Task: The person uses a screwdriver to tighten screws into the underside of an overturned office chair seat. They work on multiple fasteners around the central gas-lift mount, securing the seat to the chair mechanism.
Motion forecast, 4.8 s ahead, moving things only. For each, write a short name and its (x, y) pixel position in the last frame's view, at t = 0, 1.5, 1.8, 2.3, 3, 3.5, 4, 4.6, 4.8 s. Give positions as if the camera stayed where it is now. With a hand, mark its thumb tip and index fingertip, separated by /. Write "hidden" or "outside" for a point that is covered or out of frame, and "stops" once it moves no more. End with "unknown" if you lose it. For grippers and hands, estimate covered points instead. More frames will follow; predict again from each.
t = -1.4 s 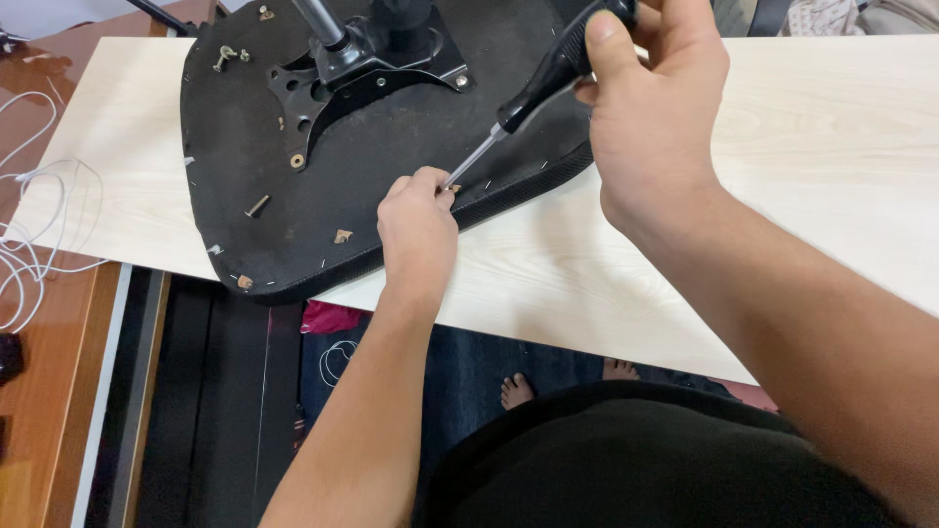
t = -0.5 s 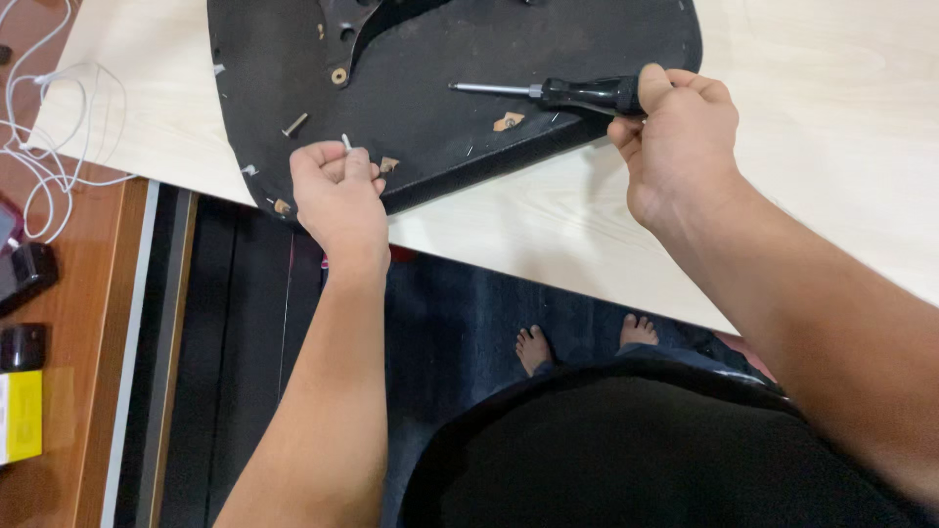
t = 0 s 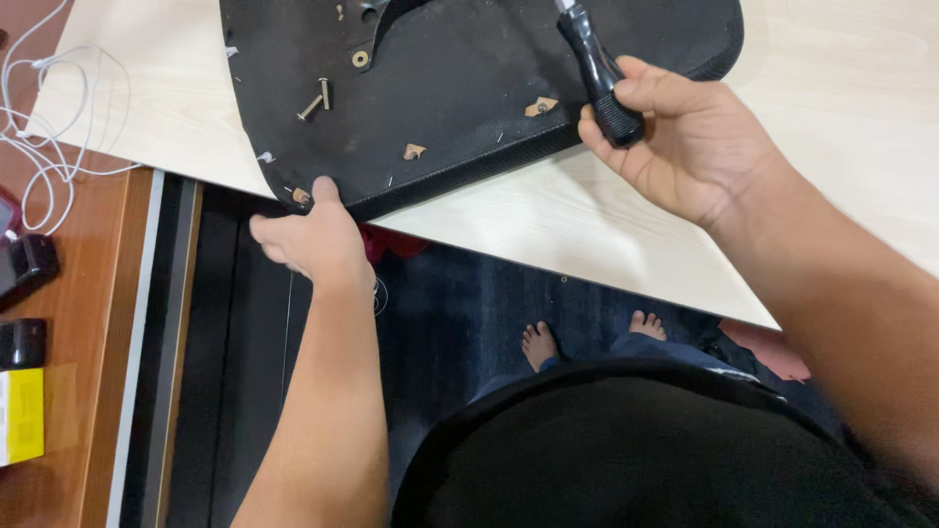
black-handled screwdriver: (582, 41) (733, 125) (707, 165) (714, 128) (683, 221) (615, 169) (613, 161) hidden hidden
black office chair seat: (455, 51) (485, 20) (479, 30) (457, 63) (491, 82) (518, 93) stops
left hand: (322, 182)/(253, 217) (297, 155)/(252, 162) (327, 152)/(280, 169) (429, 183)/(334, 197) (393, 178)/(351, 132) (482, 183)/(470, 128) (489, 188)/(480, 133) (495, 160)/(478, 160) (498, 148)/(478, 154)
right hand: (627, 84)/(609, 61) (693, 93)/(688, 120) (656, 158)/(686, 162) (663, 96)/(680, 130) (632, 228)/(644, 219) (655, 234)/(637, 164) (615, 186)/(612, 132) (498, 68)/outside (486, 58)/outside

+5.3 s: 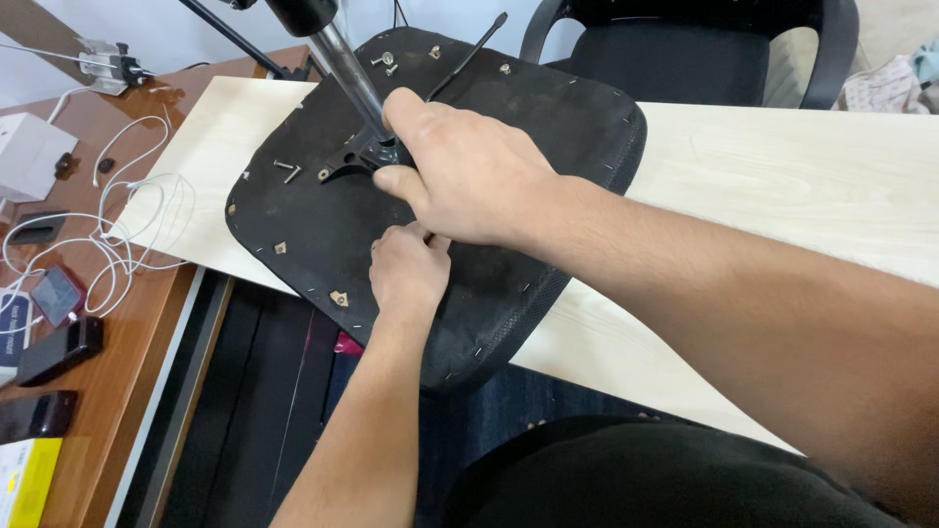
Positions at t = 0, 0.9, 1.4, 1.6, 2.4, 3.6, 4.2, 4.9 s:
black-handled screwdriver: hidden hidden hidden (431, 214) hidden (423, 211) (418, 194) hidden
left hand: (445, 232)/(433, 238) (439, 236)/(434, 238) (439, 239)/(434, 241) (438, 244)/(435, 239) (436, 252)/(436, 238) (434, 256)/(432, 237) (435, 256)/(435, 241) (436, 227)/(426, 209)
right hand: (388, 176)/(409, 132) (379, 178)/(407, 125) (409, 186)/(405, 150) (393, 175)/(424, 142) (391, 194)/(384, 152) (378, 180)/(398, 127) (401, 175)/(390, 151) (362, 175)/(367, 139)

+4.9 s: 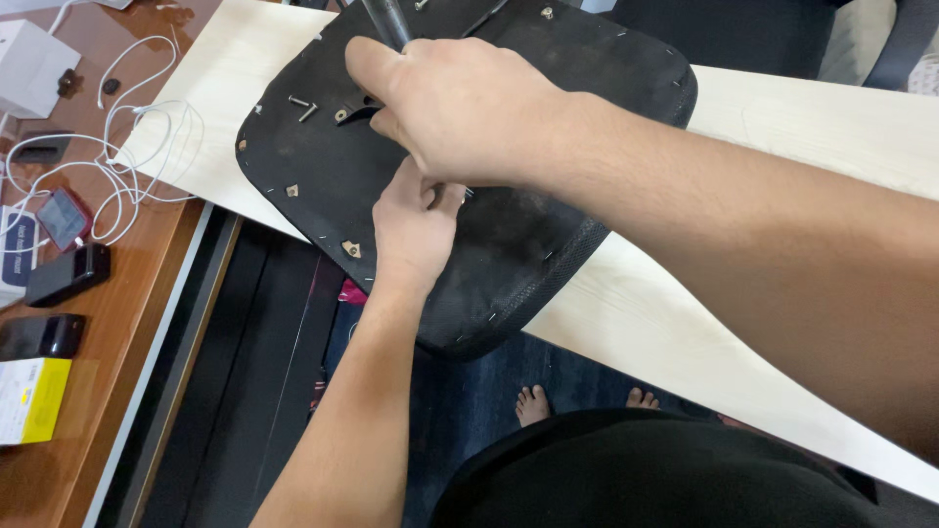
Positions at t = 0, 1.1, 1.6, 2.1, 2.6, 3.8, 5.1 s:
left hand: (457, 186)/(447, 167) (439, 161)/(415, 135) (448, 117)/(431, 116) (457, 141)/(414, 148) (462, 140)/(413, 131) (452, 153)/(421, 150) (442, 134)/(421, 130)
right hand: (384, 122)/(391, 82) (397, 134)/(388, 98) (380, 114)/(360, 60) (396, 127)/(351, 76) (387, 119)/(333, 56) (394, 133)/(367, 85) (409, 114)/(386, 65)

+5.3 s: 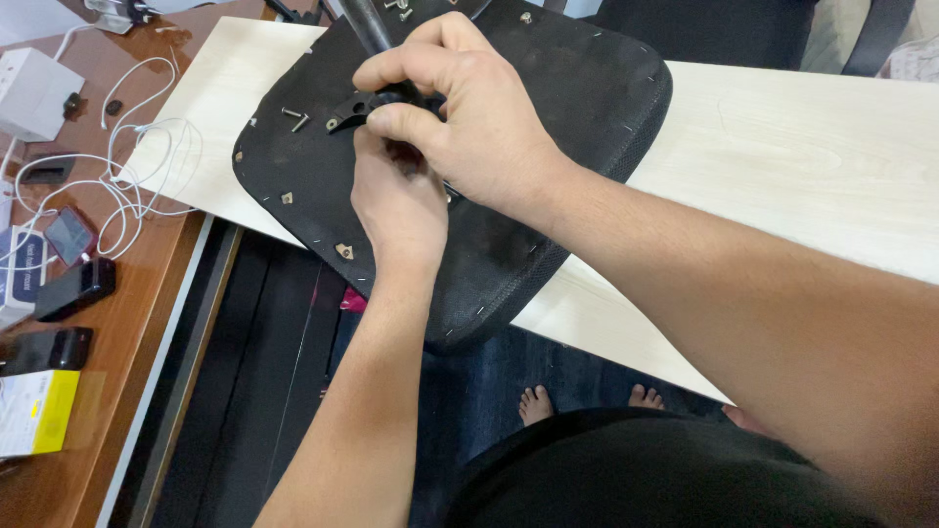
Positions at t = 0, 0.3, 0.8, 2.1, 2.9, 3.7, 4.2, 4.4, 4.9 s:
black-handled screwdriver: (402, 132) (402, 118) (402, 119) (418, 112) (406, 132) (403, 143) (408, 137) stops
left hand: (431, 142)/(403, 134) (422, 145)/(411, 138) (442, 135)/(425, 138) (447, 120)/(426, 113) (447, 139)/(415, 145) (445, 137)/(422, 146) (444, 137)/(421, 142) (443, 134)/(412, 146) (442, 143)/(421, 149)
right hand: (378, 113)/(364, 82) (403, 102)/(376, 51) (397, 110)/(383, 64) (404, 88)/(386, 29) (392, 128)/(368, 95) (408, 132)/(369, 92) (415, 129)/(371, 89) (409, 143)/(377, 101) (424, 135)/(389, 92)

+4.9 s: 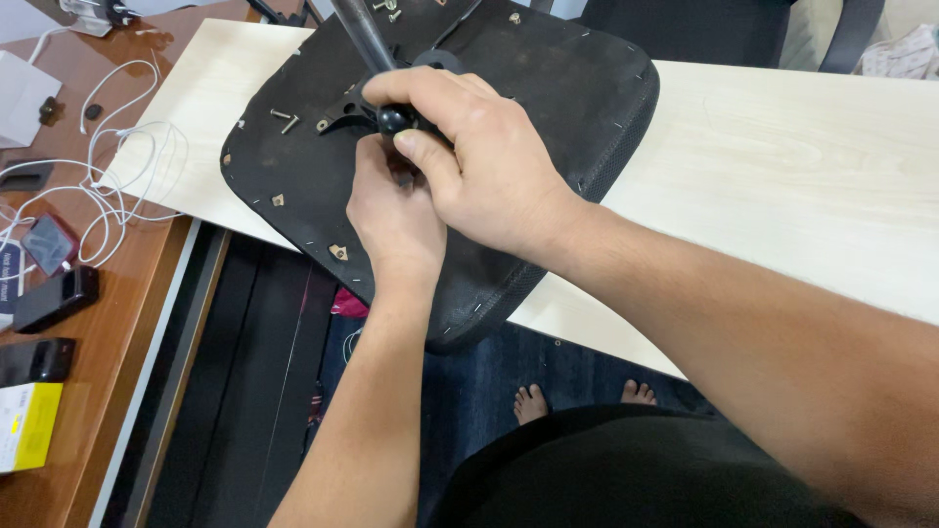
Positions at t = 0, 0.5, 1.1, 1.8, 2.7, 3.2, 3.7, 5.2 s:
left hand: (430, 147)/(409, 153) (430, 146)/(409, 127) (419, 160)/(409, 135) (429, 148)/(403, 146) (675, 303)/(655, 247) (670, 288)/(654, 228) (673, 303)/(660, 227) (619, 261)/(631, 169)
right hand: (412, 141)/(375, 98) (409, 127)/(378, 95) (416, 128)/(381, 84) (385, 167)/(354, 125) (391, 153)/(359, 112) (389, 153)/(356, 115) (387, 154)/(357, 116) (397, 166)/(369, 129)

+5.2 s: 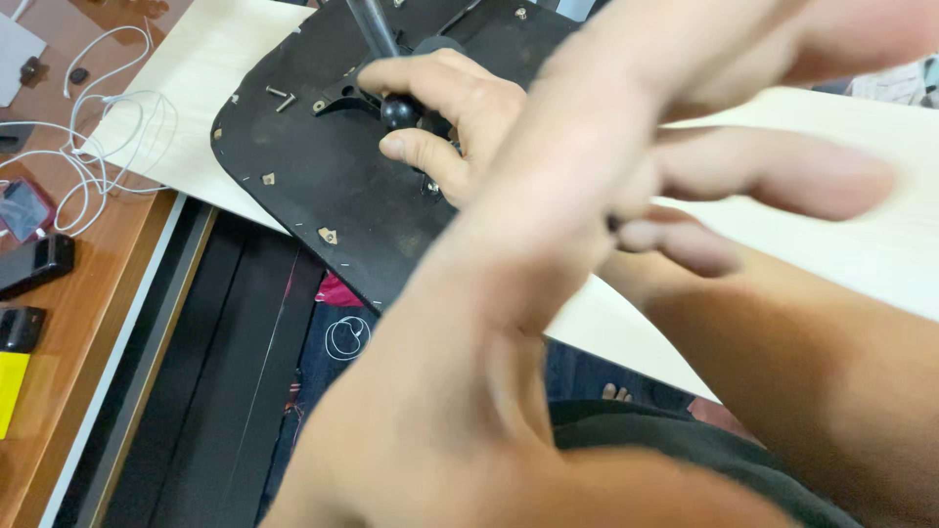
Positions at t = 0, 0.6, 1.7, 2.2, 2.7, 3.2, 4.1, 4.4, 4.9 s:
left hand: (631, 262)/(649, 171) (390, 137)/(377, 92) (430, 147)/(414, 125) (431, 146)/(413, 129) (432, 148)/(411, 129) (433, 151)/(413, 134) (429, 154)/(413, 135) (425, 156)/(409, 137) (434, 152)/(402, 150)
right hand: (407, 156)/(382, 116) (401, 115)/(378, 61) (403, 117)/(369, 82) (408, 122)/(384, 78) (406, 132)/(387, 92) (404, 136)/(382, 102) (408, 124)/(380, 89) (403, 134)/(390, 92) (401, 129)/(381, 92)

